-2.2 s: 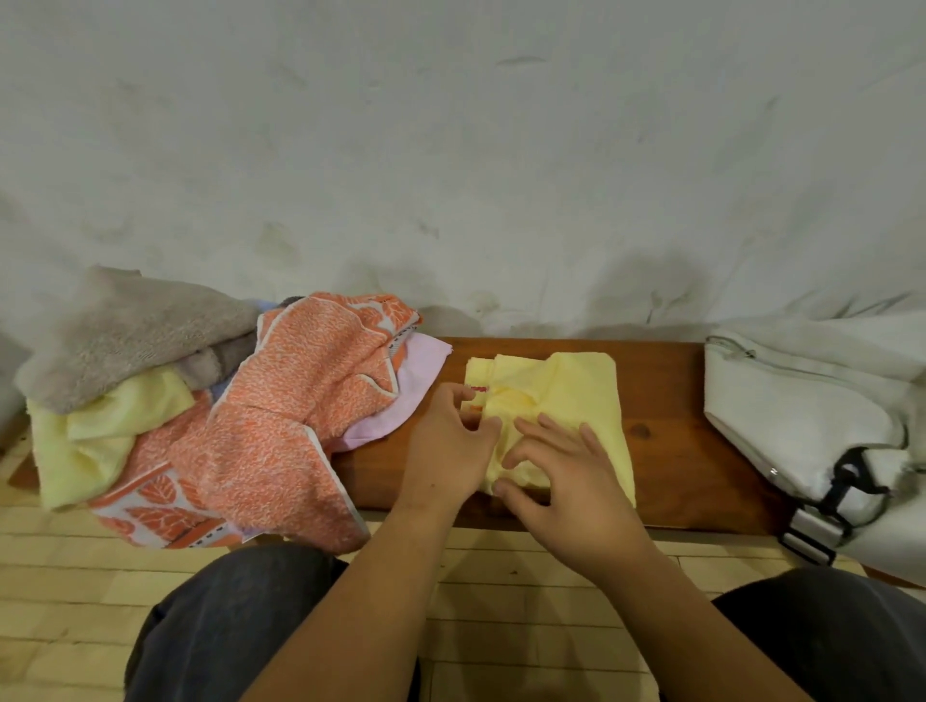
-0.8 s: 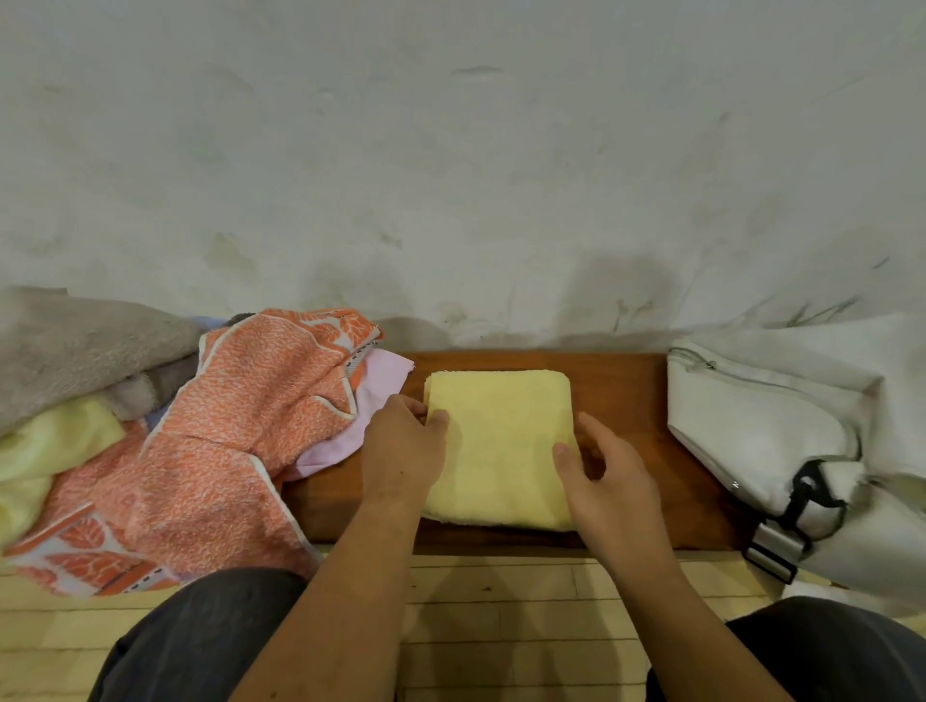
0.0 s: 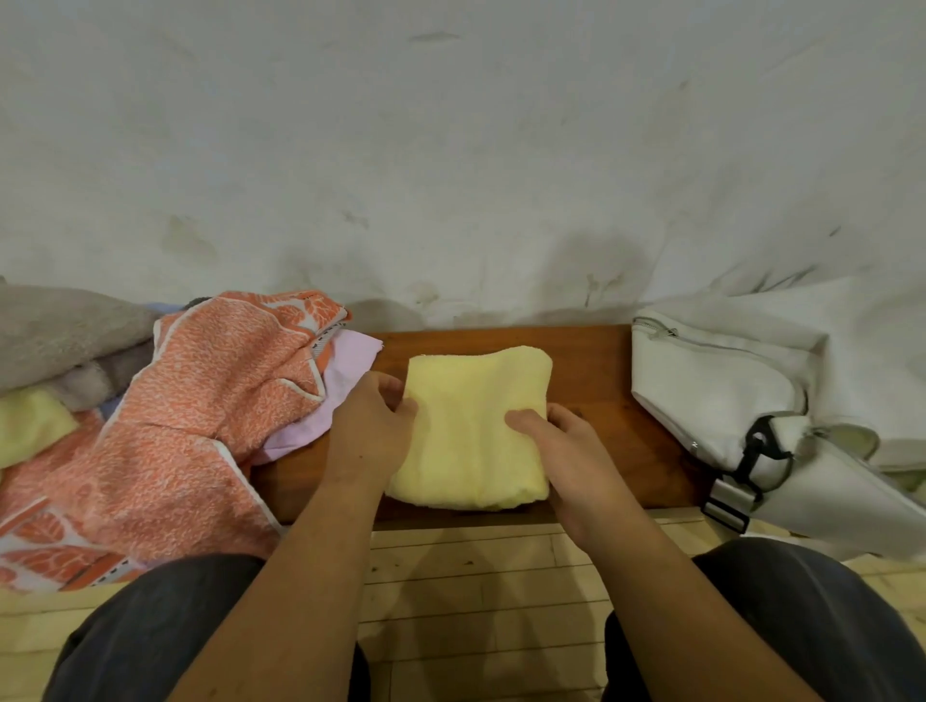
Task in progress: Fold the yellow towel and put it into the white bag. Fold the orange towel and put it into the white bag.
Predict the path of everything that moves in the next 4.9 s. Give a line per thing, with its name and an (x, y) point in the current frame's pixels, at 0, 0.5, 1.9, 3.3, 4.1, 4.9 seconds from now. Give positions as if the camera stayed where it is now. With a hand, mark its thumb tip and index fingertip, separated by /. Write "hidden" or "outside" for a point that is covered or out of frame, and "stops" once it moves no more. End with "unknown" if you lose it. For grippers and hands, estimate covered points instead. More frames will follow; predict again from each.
yellow towel: (470, 430) (733, 421) (863, 408) (778, 381) (835, 400) (811, 459)
white zippered bag: (796, 412) (796, 412) outside outside outside (855, 661)
left hand: (410, 397)/(400, 385) (591, 395)/(581, 359) (825, 397)/(825, 293) (792, 434)/(815, 320) (806, 444)/(829, 338) (613, 475)/(631, 436)
right hand: (507, 414)/(507, 408) (800, 397)/(763, 370) outside/(893, 429) (741, 398)/(727, 402) (742, 382)/(692, 372) (694, 435)/(677, 443)

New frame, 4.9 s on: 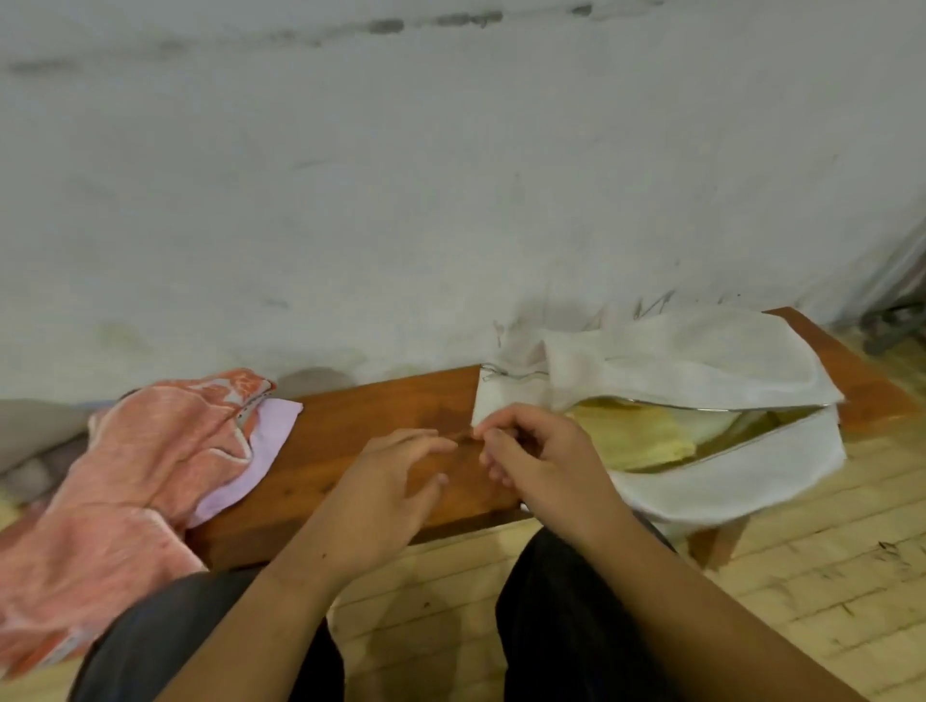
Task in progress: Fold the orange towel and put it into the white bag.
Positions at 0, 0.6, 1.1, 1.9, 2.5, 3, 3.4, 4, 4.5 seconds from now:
orange towel with white trim: (137, 485) (109, 506) (46, 500) (163, 477) (150, 482) (170, 478) (205, 492) (254, 501) (280, 457)
left hand: (451, 473)/(465, 443) (95, 543)/(55, 493) (187, 487)/(197, 480) (355, 508)/(350, 462) (312, 488)/(319, 488) (326, 510)/(328, 477) (216, 484)/(227, 452) (270, 490)/(278, 445) (249, 481)/(254, 439)
right hand: (490, 432)/(473, 439) (338, 499)/(332, 508) (303, 545)/(306, 514) (369, 469)/(348, 478) (355, 475)/(346, 459) (370, 459)/(367, 462) (336, 489)/(351, 476) (340, 532)/(345, 541) (401, 477)/(405, 478)

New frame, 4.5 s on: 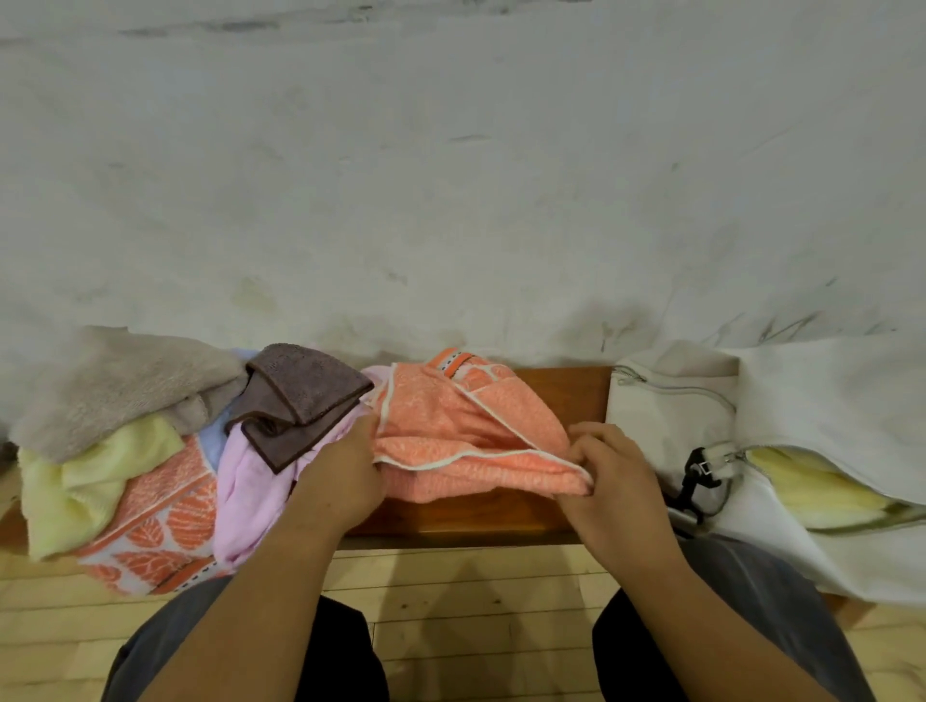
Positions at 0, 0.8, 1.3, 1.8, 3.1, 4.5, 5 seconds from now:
orange towel with white trim: (470, 434) (422, 176) (454, 433) (483, 460) (554, 469) (466, 213) (459, 433)
left hand: (380, 449)/(388, 409) (321, 249)/(301, 165) (316, 473)/(351, 446) (462, 535)/(438, 495) (359, 437)/(377, 443) (205, 150)/(232, 132) (297, 424)/(323, 425)
right hand: (548, 474)/(560, 477) (575, 220)/(558, 204) (574, 459)/(576, 461) (439, 564)/(449, 548) (651, 379)/(641, 411) (647, 103)/(639, 197) (628, 388)/(608, 410)

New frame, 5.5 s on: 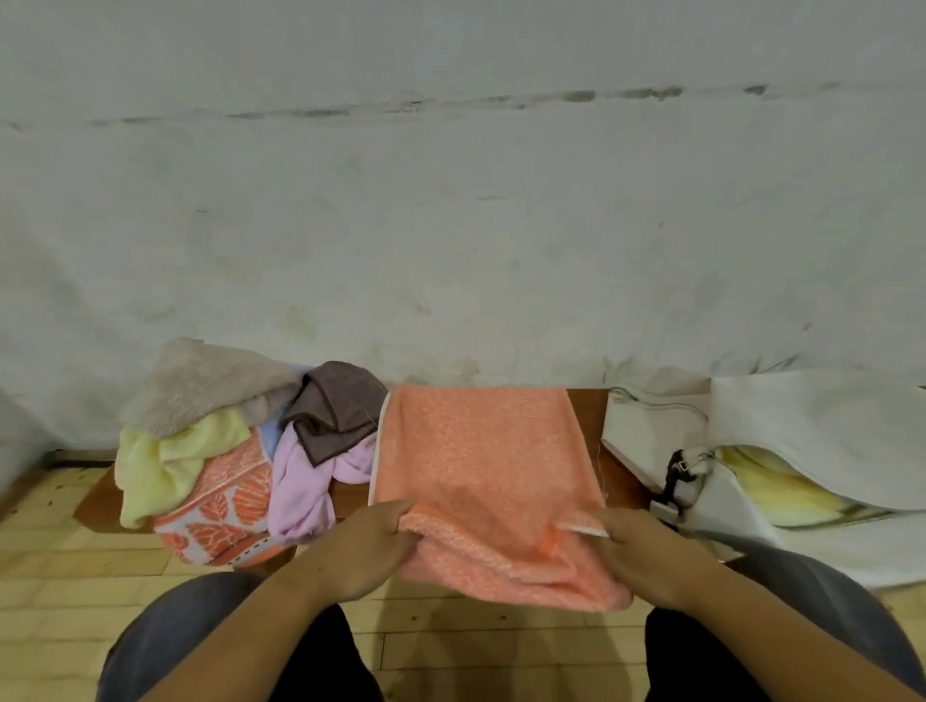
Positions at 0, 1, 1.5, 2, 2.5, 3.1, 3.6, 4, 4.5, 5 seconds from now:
orange towel with white trim: (489, 492) (509, 480) (505, 473) (518, 471) (509, 468) (512, 466) (510, 472) (510, 473) (508, 460) (507, 454)
left hand: (419, 525)/(447, 526) (439, 460)/(457, 453) (461, 508)/(470, 482) (435, 450)/(442, 468) (423, 404)/(412, 408) (410, 392)/(418, 383) (414, 394)/(414, 391) (417, 391)/(414, 381) (408, 373)/(410, 374) (402, 359)/(406, 365)
right hand: (577, 528)/(554, 541) (574, 444)/(558, 454) (578, 497)/(558, 464) (620, 411)/(603, 426) (585, 402)/(584, 408) (587, 380)/(588, 383) (586, 391)/(582, 390) (581, 397)/(583, 398) (588, 378)/(590, 381) (590, 369)/(588, 365)

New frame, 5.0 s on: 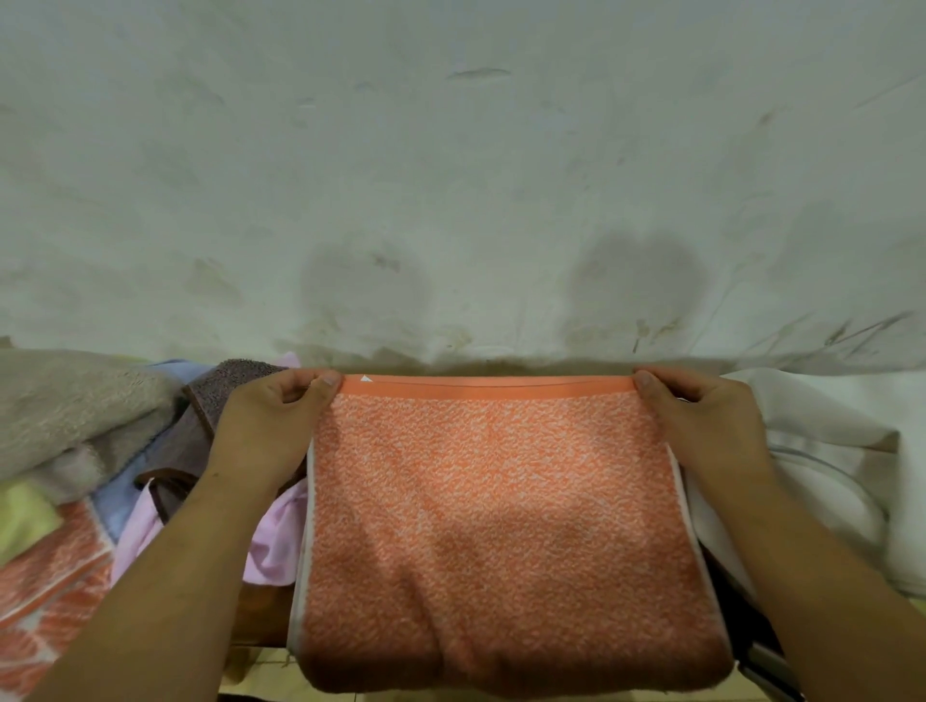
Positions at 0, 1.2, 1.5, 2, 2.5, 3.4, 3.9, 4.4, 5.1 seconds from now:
orange towel with white trim: (503, 528) (476, 532) (477, 555) (398, 344) (441, 644) outside outside (482, 620) (486, 572)
left hand: (330, 369)/(339, 377) (298, 393)/(310, 382) (277, 422)/(282, 418) outside outside outside (241, 683)/(239, 690) (301, 515)/(294, 524) (328, 465)/(325, 469)
right hand: (641, 377)/(638, 367) (648, 376)/(635, 378) (668, 390)/(658, 393) outside outside outside (765, 668)/(744, 687) (667, 496)/(651, 498) (646, 465)/(634, 465)

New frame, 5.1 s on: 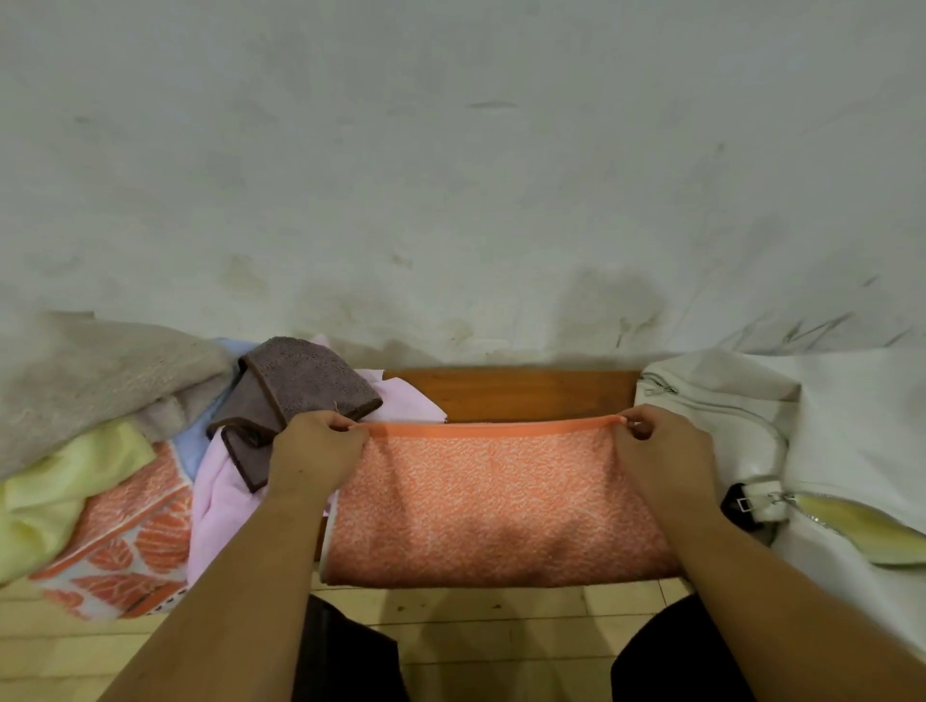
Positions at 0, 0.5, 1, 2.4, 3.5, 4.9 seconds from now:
orange towel with white trim: (496, 504) (495, 499) (495, 500) (500, 499) (495, 514) (578, 498)
left hand: (364, 421)/(360, 426) (355, 407)/(359, 413) (362, 414)/(354, 431) (487, 485)/(463, 421) (451, 560)/(453, 539) (590, 585)/(600, 507)
right hand: (624, 418)/(615, 419) (620, 413)/(615, 414) (626, 414)/(619, 406) (529, 470)/(546, 412) (664, 553)/(667, 580) (713, 447)/(708, 456)

